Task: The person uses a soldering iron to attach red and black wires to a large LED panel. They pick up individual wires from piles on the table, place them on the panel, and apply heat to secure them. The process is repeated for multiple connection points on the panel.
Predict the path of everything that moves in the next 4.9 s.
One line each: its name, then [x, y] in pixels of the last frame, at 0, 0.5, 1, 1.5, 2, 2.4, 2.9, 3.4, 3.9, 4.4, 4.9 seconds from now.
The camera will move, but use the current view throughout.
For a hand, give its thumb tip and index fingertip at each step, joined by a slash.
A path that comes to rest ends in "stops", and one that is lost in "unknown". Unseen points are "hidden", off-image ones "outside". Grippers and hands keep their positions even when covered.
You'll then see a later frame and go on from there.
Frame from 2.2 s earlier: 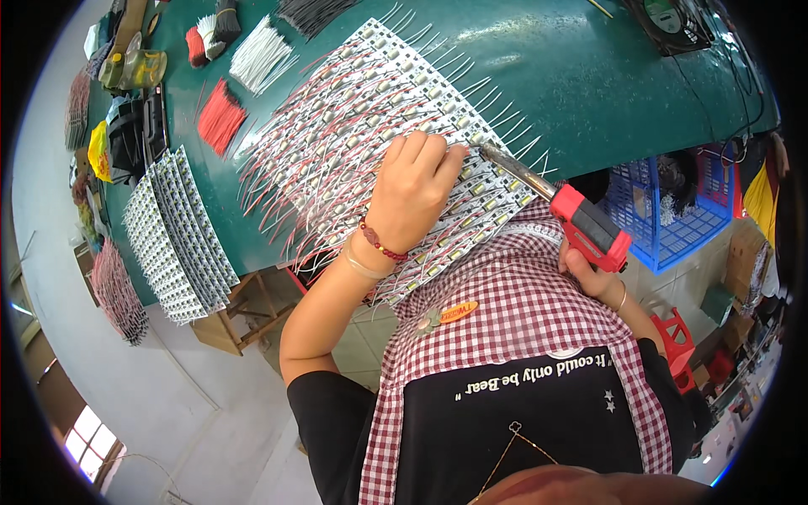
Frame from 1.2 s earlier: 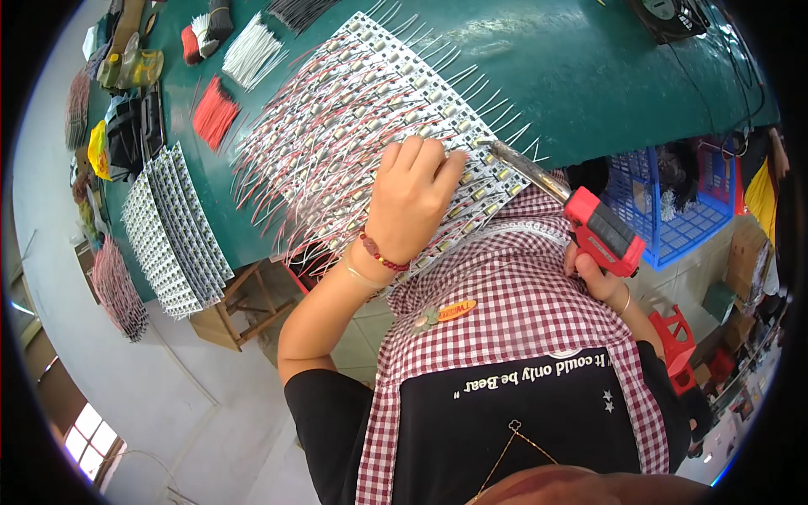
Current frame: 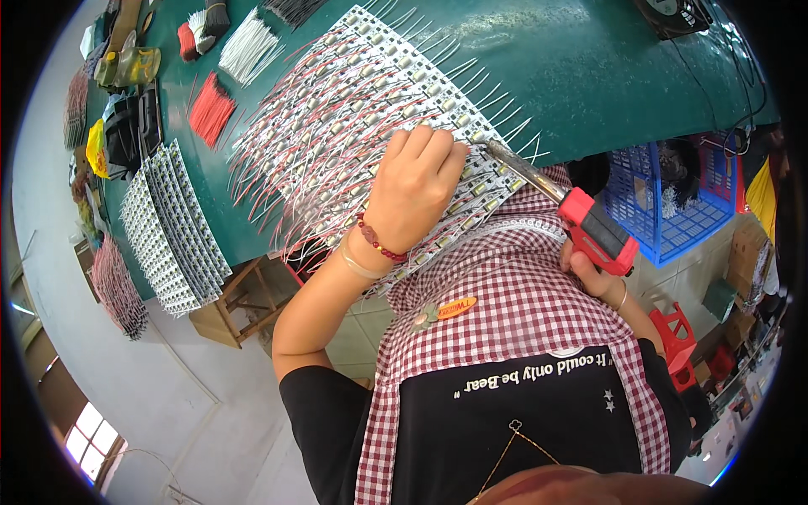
red soldering gun: [586, 220] [595, 219] [590, 227] [582, 218] [578, 216] [588, 215] [608, 188] [558, 144] [565, 165] [601, 153] [591, 204]
left hand: [455, 162]/[465, 148] [439, 155]/[448, 145] [454, 169]/[468, 155] [456, 166]/[462, 150] [453, 164]/[451, 162] [452, 163]/[450, 161] [356, 170]/[367, 160] [501, 208]/[505, 201] [504, 206]/[502, 202] [448, 175]/[465, 163] [444, 165]/[456, 152]
right hand: [566, 260]/[564, 254] [578, 257]/[570, 258] [570, 263]/[570, 259] [564, 258]/[565, 251] [563, 254]/[563, 248] [565, 253]/[563, 249] [591, 226]/[577, 189] [528, 205]/[525, 185] [523, 205]/[523, 200] [553, 196]/[558, 155] [570, 240]/[571, 229]

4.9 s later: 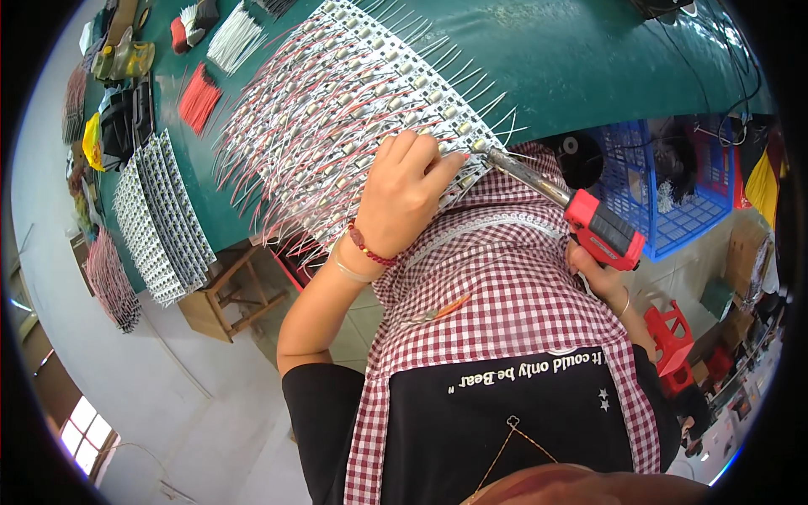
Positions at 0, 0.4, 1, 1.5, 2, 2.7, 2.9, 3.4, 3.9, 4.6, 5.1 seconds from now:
red soldering gun: [591, 220] [591, 223] [600, 230] [608, 229] [602, 240] [602, 242] [605, 241] [607, 238] [633, 202] [650, 86] [654, 51]
left hand: [446, 173]/[459, 161] [451, 173]/[463, 160] [453, 169]/[461, 161] [444, 193]/[471, 179] [454, 185]/[477, 173] [455, 186]/[477, 171] [457, 185]/[478, 171] [456, 182]/[477, 169] [416, 191]/[436, 173] [244, 78]/[234, 83] [264, 106]/[243, 96]
right hand: [567, 255]/[569, 243] [565, 259]/[568, 248] [569, 263]/[572, 250] [578, 263]/[577, 257] [574, 271]/[575, 260] [574, 271]/[577, 264] [574, 273]/[577, 264] [576, 266]/[579, 262] [608, 234]/[599, 206] [640, 123]/[612, 97] [644, 83]/[616, 61]

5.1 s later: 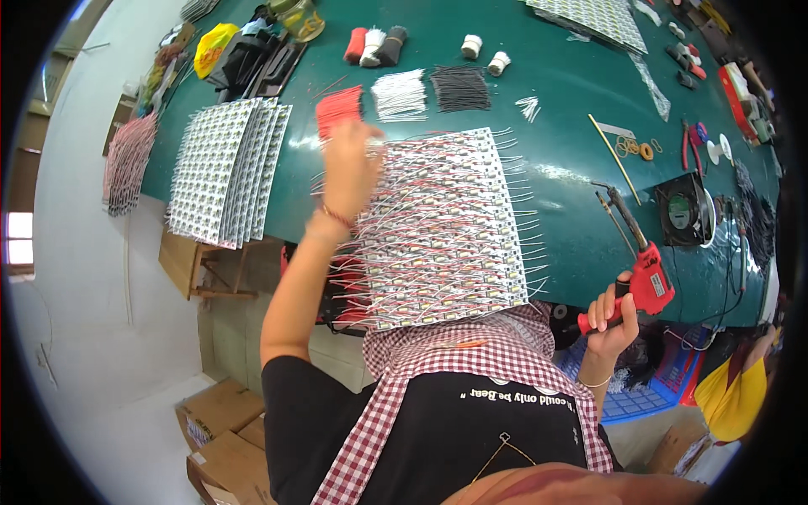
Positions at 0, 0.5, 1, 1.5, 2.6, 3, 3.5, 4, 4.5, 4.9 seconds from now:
red soldering gun: [649, 275] [662, 274] [678, 267] [681, 215] [634, 207] [649, 225] [670, 242] [681, 275] [690, 330] [650, 304]
LED panel with red and white wires: [437, 230] [430, 224] [287, 158] [130, 120] [169, 158] stops
LED panel with white wires: [206, 170] [206, 170] [206, 170] [206, 170] [206, 170] [214, 180] [219, 224] [353, 222] [507, 198] [523, 233]
left hand: [392, 164]/[386, 146] [462, 303]/[485, 276] [206, 260]/[183, 217] [111, 173]/[106, 162] [178, 206]/[170, 213] [213, 221]/[188, 239] [245, 264]/[222, 258] [252, 268]/[244, 227] [491, 118]/[519, 99] [547, 179]/[555, 142]
right hand: [631, 293]/[622, 273] [646, 291]/[638, 268] [663, 275]/[659, 253] [664, 228]/[659, 204] [618, 219]/[609, 199] [632, 240]/[624, 219] [656, 254]/[649, 233] [668, 284]/[665, 263] [676, 338]/[676, 317] [637, 317]/[629, 296]

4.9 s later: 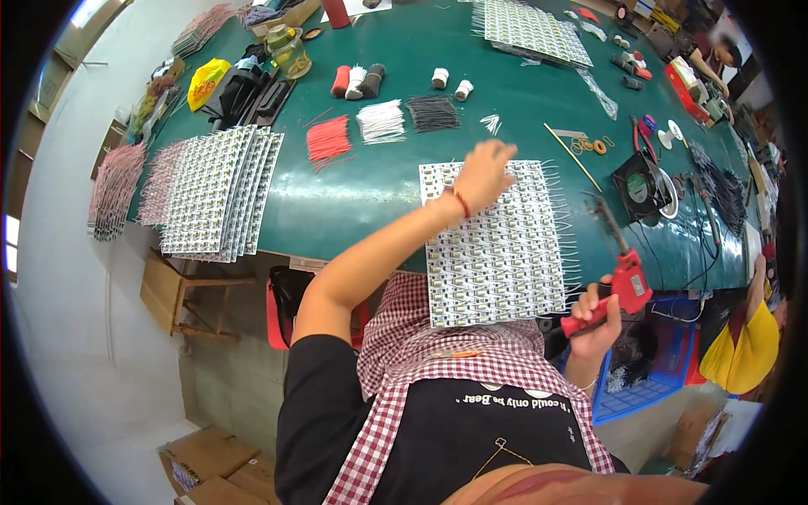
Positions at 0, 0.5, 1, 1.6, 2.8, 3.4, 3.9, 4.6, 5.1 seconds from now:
red soldering gun: [629, 280] [604, 229] [605, 229] [610, 216] [601, 185] [607, 191] [557, 190] [497, 190] [504, 190]
LED panel with white wires: [494, 244] [489, 232] [490, 234] [495, 229] [493, 220] stops
small bunch of black wires: hidden hidden hidden [441, 123] [412, 159] [446, 116] [415, 160] [423, 174] [420, 175]
left hand: [509, 189]/[513, 153] [520, 266]/[523, 224] [443, 132]/[440, 126] [440, 122]/[443, 118] [412, 164]/[421, 163] [447, 127]/[450, 125] [409, 162]/[418, 155] [411, 180]/[419, 172] [410, 179]/[422, 169]
right hand: [619, 296]/[606, 278] [597, 246]/[583, 235] [599, 244]/[586, 234] [605, 232]/[591, 223] [596, 208]/[571, 198] [599, 209]/[580, 201] [554, 205]/[536, 205] [480, 209]/[484, 214] [487, 211]/[491, 213]

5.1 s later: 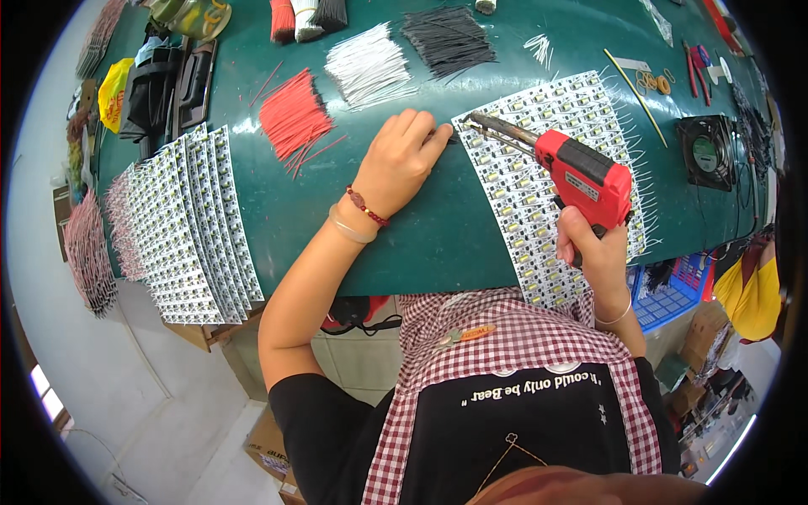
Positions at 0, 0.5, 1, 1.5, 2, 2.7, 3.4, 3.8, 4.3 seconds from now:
red soldering gun: [578, 174] [571, 174] [590, 185] [580, 189] [588, 190] [586, 194] [587, 210] [584, 215] [603, 225]
small bunch of black wires: [446, 135] [450, 135] [454, 138] [458, 148] [458, 148] [458, 149] [467, 164] stops
left hand: [430, 143]/[447, 128] [435, 143]/[449, 127] [437, 150]/[453, 136] [445, 157]/[455, 143] [442, 156]/[454, 143] [445, 155]/[455, 143] [452, 167]/[464, 157] stops
right hand: [558, 210]/[559, 203] [552, 208]/[553, 205] [573, 220]/[565, 209] [564, 226]/[561, 223] [573, 227]/[563, 214] [572, 224]/[570, 254] [571, 246]/[568, 239] [565, 250]/[567, 245] [580, 259]/[578, 267]

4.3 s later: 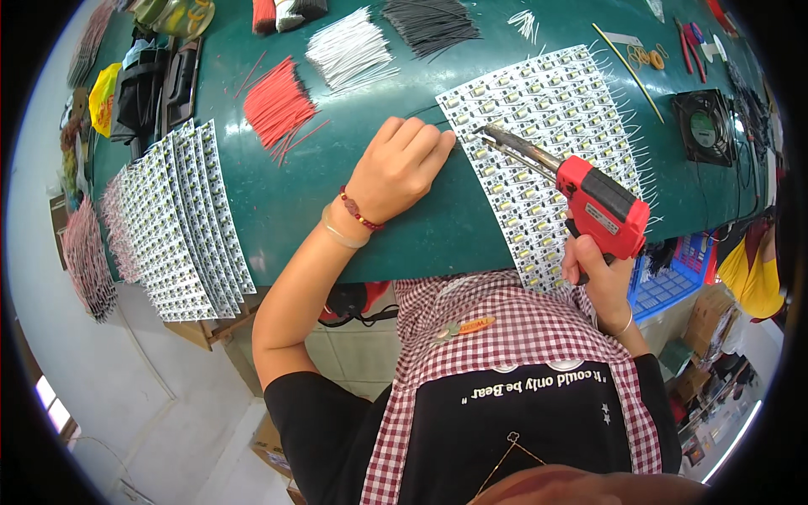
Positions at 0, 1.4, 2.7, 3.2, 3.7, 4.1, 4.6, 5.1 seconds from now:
red soldering gun: [596, 202] hidden [581, 215] [589, 219] [598, 232] [585, 236] [592, 240] [583, 237]
small bunch of black wires: [453, 144] [462, 160] [464, 161] [464, 161] [469, 169] stops
left hand: [439, 150]/[451, 138] [448, 163]/[455, 155] [447, 170]/[458, 156] [447, 169]/[456, 157] [449, 177]/[463, 164] stops

